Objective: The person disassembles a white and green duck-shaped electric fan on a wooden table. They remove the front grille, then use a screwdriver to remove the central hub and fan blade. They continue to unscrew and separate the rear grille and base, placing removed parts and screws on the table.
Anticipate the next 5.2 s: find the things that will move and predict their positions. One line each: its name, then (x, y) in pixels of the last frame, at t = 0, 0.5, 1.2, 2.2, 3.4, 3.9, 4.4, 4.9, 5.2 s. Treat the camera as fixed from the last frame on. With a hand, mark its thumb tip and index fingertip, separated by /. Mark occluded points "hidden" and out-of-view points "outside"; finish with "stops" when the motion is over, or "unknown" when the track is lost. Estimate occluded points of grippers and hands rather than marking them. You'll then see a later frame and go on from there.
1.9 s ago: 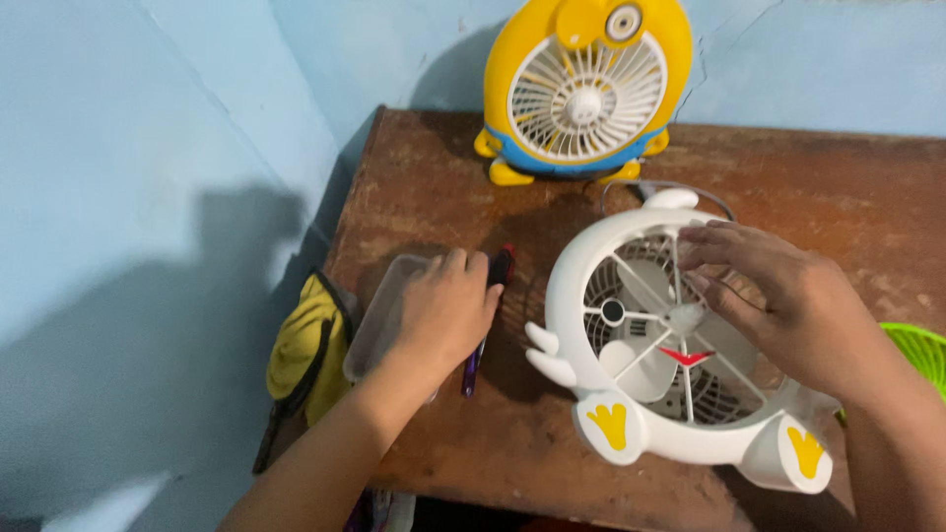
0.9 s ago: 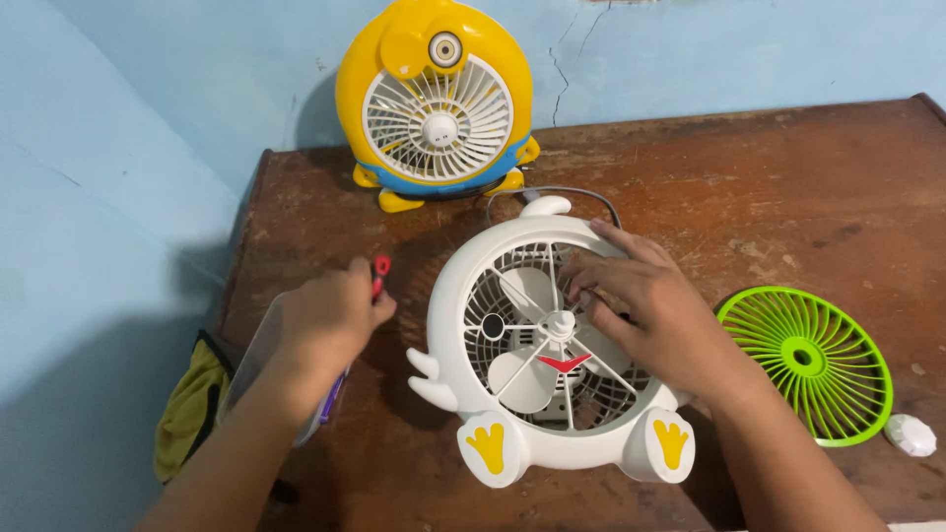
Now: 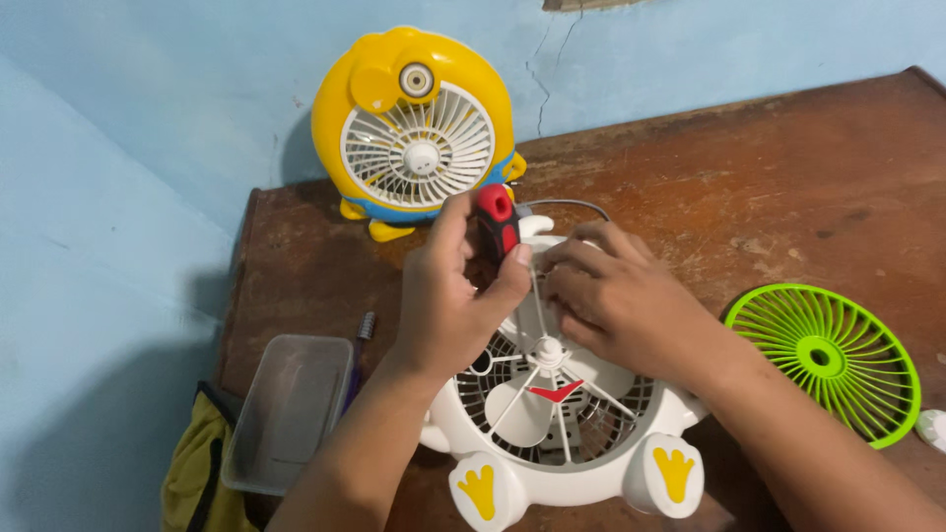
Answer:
red and black screwdriver: (503, 233) (507, 246) (509, 255) (513, 282) (505, 270) (501, 269) (496, 264) (489, 265) (505, 268)
left hand: (527, 252)/(504, 202) (531, 260)/(503, 211) (537, 271)/(503, 214) (508, 264)/(528, 216) (531, 282)/(525, 229) (534, 287)/(536, 238) (512, 274)/(531, 239) (506, 267)/(525, 239) (493, 245)/(519, 231)
right hand: (560, 320)/(553, 287) (572, 317)/(555, 286) (574, 318)/(561, 287) (579, 311)/(555, 252) (585, 361)/(549, 346) (578, 359)/(548, 332) (576, 356)/(551, 329) (571, 361)/(548, 339) (564, 360)/(538, 334)

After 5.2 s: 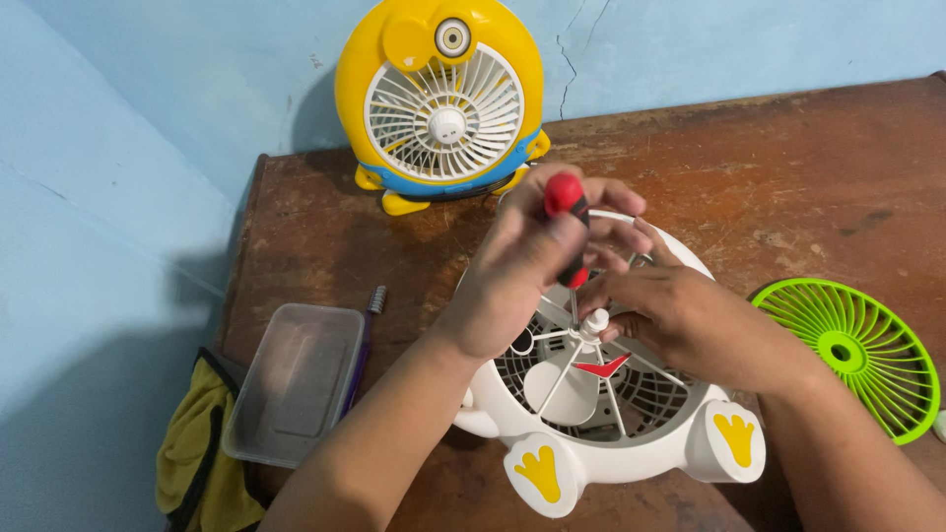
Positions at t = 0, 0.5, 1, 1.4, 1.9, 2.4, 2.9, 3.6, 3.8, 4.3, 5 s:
red and black screwdriver: (569, 236) (580, 233) (583, 230) (579, 206) (588, 196) (613, 191) (609, 202) (662, 232) (672, 224) (677, 220) (678, 230)
white duck-shaped fan: (593, 347) (593, 348) (592, 349) (593, 354) (579, 362) (579, 352) (579, 352) (574, 346) stops
small white hub piece: (594, 322) (594, 322) (594, 322) (594, 322) (594, 322) (594, 322) (594, 322) (575, 332) (578, 318) (579, 324) (580, 326)
left hand: (562, 210)/(584, 199) (592, 237)/(599, 205) (580, 217)/(608, 201) (590, 216)/(611, 184) (609, 227)/(590, 144) (646, 229)/(610, 161) (631, 264)/(589, 173) (573, 356)/(578, 308) (570, 345)/(579, 308) (571, 345)/(583, 308) (570, 337)/(581, 312)
right hand: (605, 340)/(579, 313) (607, 341)/(583, 313) (609, 341)/(585, 316) (606, 347)/(581, 321) (599, 343)/(568, 312) (643, 235)/(624, 215) (601, 235)/(602, 176) (682, 211)/(676, 182) (702, 209)/(688, 183) (688, 224)/(702, 153) (686, 249)/(698, 167)

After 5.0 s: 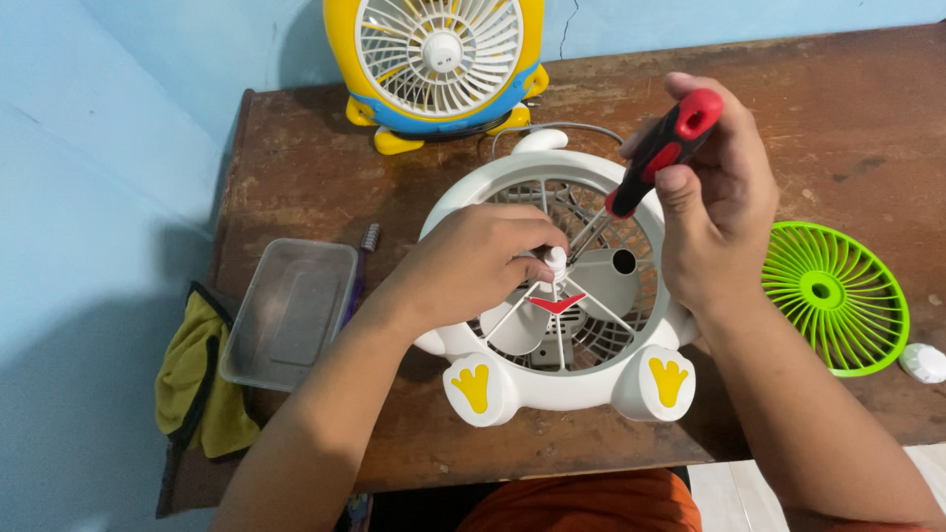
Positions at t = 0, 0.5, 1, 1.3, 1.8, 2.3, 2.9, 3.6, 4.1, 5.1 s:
red and black screwdriver: (656, 160) (654, 163) (645, 164) (639, 126) (614, 131) (605, 134) (591, 138) (609, 127) (613, 129) (618, 120)
white duck-shaped fan: (556, 281) (554, 282) (555, 285) (553, 256) stops
small white hub piece: (556, 262) (555, 263) (554, 261) (553, 223) (544, 222) stops
left hand: (547, 276)/(559, 252) (549, 278)/(560, 253) (551, 278)/(559, 253) (553, 247)/(558, 224) (537, 252)/(552, 226) (556, 248)/(550, 235) (540, 253)/(547, 230) (543, 247)/(548, 223) stops
right hand: (662, 175)/(681, 95) (661, 182)/(674, 103) (655, 172)/(659, 107) (650, 115)/(646, 78) (584, 166)/(598, 62) (603, 161)/(619, 64) (567, 163)/(634, 68) (589, 147)/(644, 40) (583, 148)/(642, 45) (627, 145)/(705, 38)

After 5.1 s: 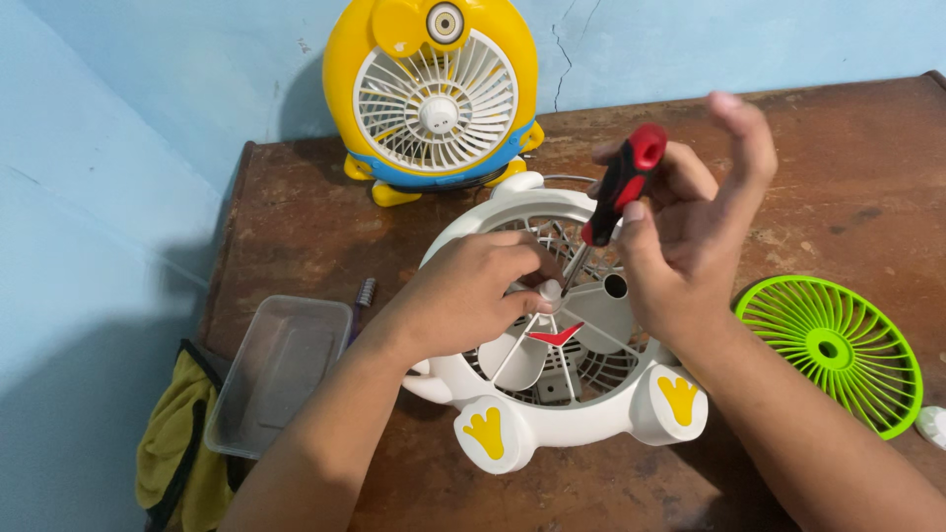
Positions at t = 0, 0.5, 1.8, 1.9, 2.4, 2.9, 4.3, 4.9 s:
red and black screwdriver: (621, 188) (643, 203) (630, 193) (630, 190) (645, 195) (646, 200) (662, 205) (625, 212)
left hand: (547, 308)/(548, 279) (547, 304)/(558, 276) (551, 310)/(550, 282) (551, 309)/(548, 280) (549, 310)/(546, 284) (552, 308)/(550, 282) (564, 318)/(540, 284) (560, 313)/(554, 278)
right hand: (630, 213)/(706, 115) (614, 205)/(687, 140) (599, 202)/(675, 122) (613, 201)/(674, 117) (626, 208)/(679, 137) (617, 199)/(670, 140) (632, 187)/(700, 141) (605, 221)/(665, 156)

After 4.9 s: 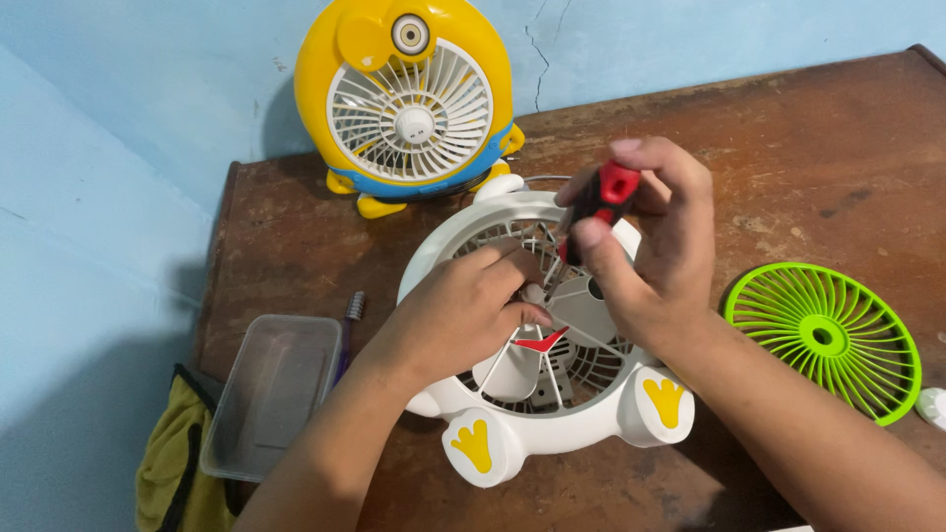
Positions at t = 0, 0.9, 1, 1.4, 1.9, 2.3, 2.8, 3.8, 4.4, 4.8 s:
red and black screwdriver: (594, 214) (601, 216) (600, 215) (612, 206) (643, 188) (652, 170) (559, 191) (240, 339) (256, 343) (260, 368)
white duck-shaped fan: (532, 321) (537, 320) (537, 319) (537, 320) (535, 319) (538, 318) (528, 282) stops
small white hub piece: (534, 296) (535, 292) (533, 288) (529, 286) (528, 281) (529, 284) (442, 296) (244, 354) (242, 363) (247, 386)
clear plastic container: (272, 396) (272, 396) (272, 396) (272, 396) (272, 396) (272, 396) (272, 396) (272, 396) (235, 384) (259, 394)
left hand: (543, 318)/(534, 283) (548, 314)/(530, 281) (547, 311)/(532, 277) (547, 309)/(527, 279) (553, 308)/(524, 276) (554, 310)/(530, 279) (465, 311)/(446, 289) (241, 356)/(261, 343) (200, 385)/(184, 368) (216, 438)/(203, 406)
right hand: (576, 225)/(627, 157) (574, 221)/(624, 150) (569, 230)/(625, 153) (581, 208)/(642, 141) (627, 183)/(695, 125) (644, 163)/(705, 120) (519, 208)/(521, 166) (250, 366)/(189, 332) (273, 367)/(227, 348) (278, 389)/(227, 378)

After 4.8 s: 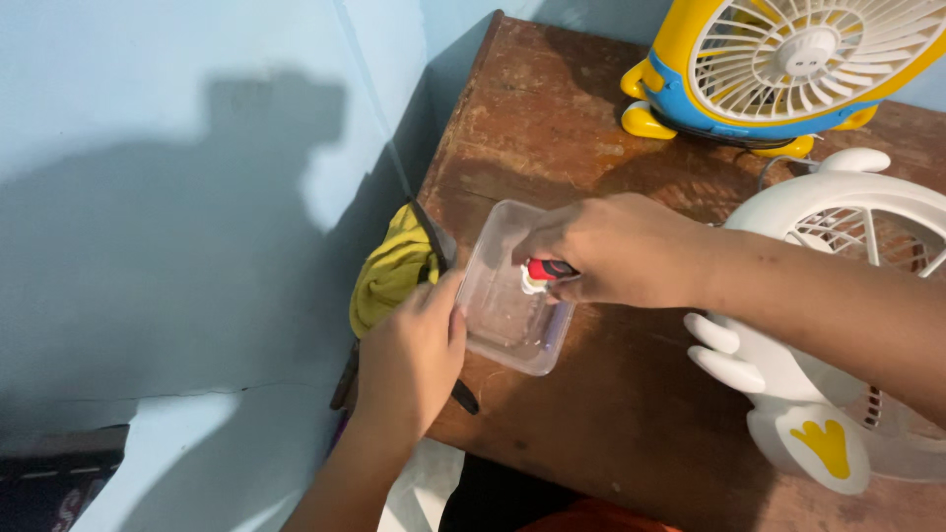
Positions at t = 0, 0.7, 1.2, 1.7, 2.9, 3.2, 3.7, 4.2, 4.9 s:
red and black screwdriver: (553, 269) (549, 263) (538, 254) (529, 269) (485, 307) (475, 302) (464, 285) (669, 303) outside
small white hub piece: (531, 281) (514, 282) (502, 277) (496, 288) (525, 263) (517, 278) (555, 263) (894, 364) outside
left hand: (462, 312)/(459, 275) (522, 319)/(488, 270) (575, 357)/(561, 295) (641, 317)/(641, 336) (447, 358)/(441, 353) (438, 358)/(435, 343) (469, 368)/(483, 314) (597, 362)/(634, 330) (933, 436)/(892, 471)
right hand: (564, 300)/(511, 262) (540, 312)/(512, 270) (523, 303)/(496, 257) (503, 319)/(493, 273) (524, 311)/(501, 255) (525, 314)/(493, 250) (578, 297)/(543, 243) (877, 411)/(866, 339) outside

